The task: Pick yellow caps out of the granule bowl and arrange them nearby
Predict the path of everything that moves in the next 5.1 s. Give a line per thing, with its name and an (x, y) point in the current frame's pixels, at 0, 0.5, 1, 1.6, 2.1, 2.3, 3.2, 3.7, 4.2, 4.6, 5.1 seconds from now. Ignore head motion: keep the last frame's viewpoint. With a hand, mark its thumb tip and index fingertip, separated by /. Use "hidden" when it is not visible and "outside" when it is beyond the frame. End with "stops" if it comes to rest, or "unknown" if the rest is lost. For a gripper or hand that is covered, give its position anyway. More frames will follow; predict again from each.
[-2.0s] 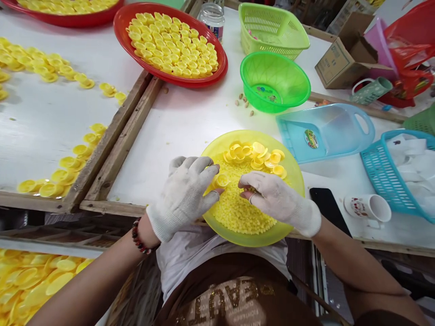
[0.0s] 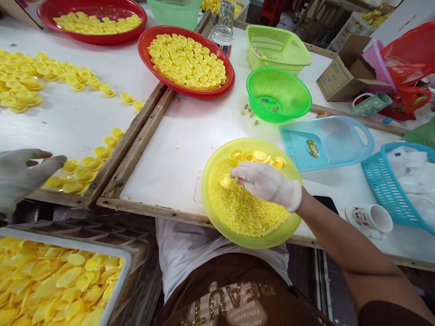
yellow plastic cap: (228, 181) (230, 184) (233, 188) (234, 188) (159, 151) (61, 135) hidden hidden hidden hidden hidden
right hand: (241, 178)/(237, 180) (249, 198)/(244, 188) (248, 189)/(240, 186) (253, 185)/(246, 188) (249, 188)/(242, 185) (244, 169)/(239, 165) (237, 170)/(239, 174) (246, 205)/(247, 192) (251, 192)/(244, 192) (249, 192)/(244, 193) (256, 196)/(251, 196)

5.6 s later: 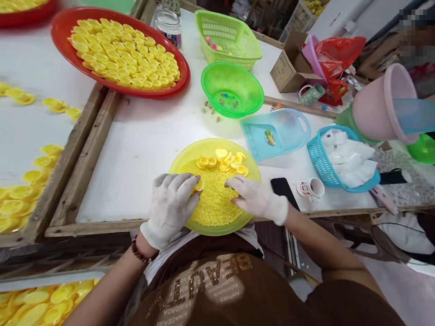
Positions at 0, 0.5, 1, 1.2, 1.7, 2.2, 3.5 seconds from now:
yellow plastic cap: (198, 185) (204, 192) (201, 190) (204, 191) (203, 190) (151, 190) hidden
left hand: (198, 189)/(200, 181) (199, 196)/(201, 189) (200, 194)/(199, 185) (201, 194)/(202, 190) (202, 194)/(201, 187) (152, 192)/(153, 181) (196, 195)/(197, 185)
right hand: (234, 201)/(227, 191) (214, 192)/(208, 189) (222, 191)/(220, 193) (206, 195)/(207, 187) (208, 189)/(209, 189) (212, 171)/(211, 170) (209, 190)/(203, 189)

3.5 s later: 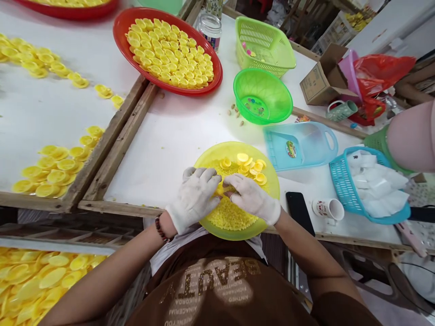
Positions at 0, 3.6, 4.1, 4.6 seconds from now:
yellow plastic cap: hidden (219, 182) (47, 131) hidden
right hand: (230, 192)/(224, 190) (220, 187)/(218, 180) (53, 141)/(51, 131) (88, 131)/(74, 125)

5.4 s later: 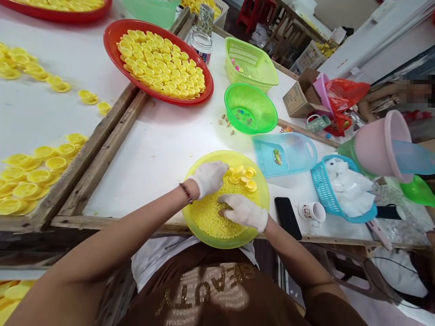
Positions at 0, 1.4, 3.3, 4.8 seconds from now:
yellow plastic cap: hidden (207, 202) (65, 163) hidden
right hand: (222, 212)/(217, 203) (228, 205)/(223, 208) (233, 186)/(227, 181) (235, 176)/(231, 174)

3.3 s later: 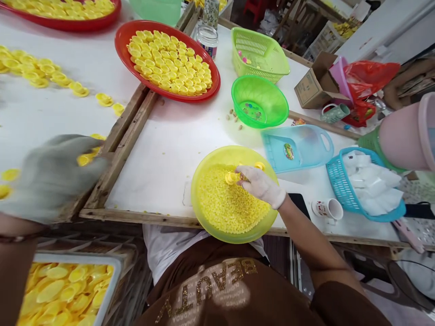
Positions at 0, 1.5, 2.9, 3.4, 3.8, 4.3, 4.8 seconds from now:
yellow plastic cap: (232, 177) (226, 182) (181, 176) hidden hidden hidden hidden
left hand: (124, 155)/(122, 148) (226, 189)/(229, 179) (181, 178)/(180, 166) unknown
right hand: (242, 181)/(236, 176) (243, 170)/(240, 169) (237, 188)/(232, 187) (229, 209)/(228, 204) (232, 210)/(228, 211) (240, 182)/(232, 181) (236, 197)/(233, 200)

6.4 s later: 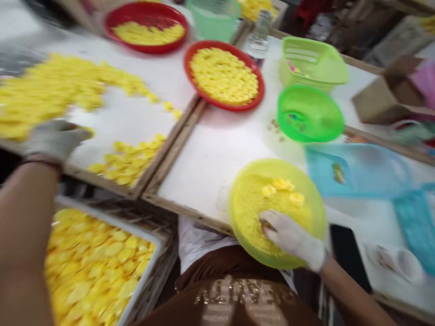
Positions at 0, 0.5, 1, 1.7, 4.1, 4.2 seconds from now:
right hand: (264, 226)/(258, 227) (281, 190)/(279, 192) (285, 188)/(278, 189) (305, 201)/(299, 200) (277, 217)/(272, 217) (271, 225)/(267, 227)

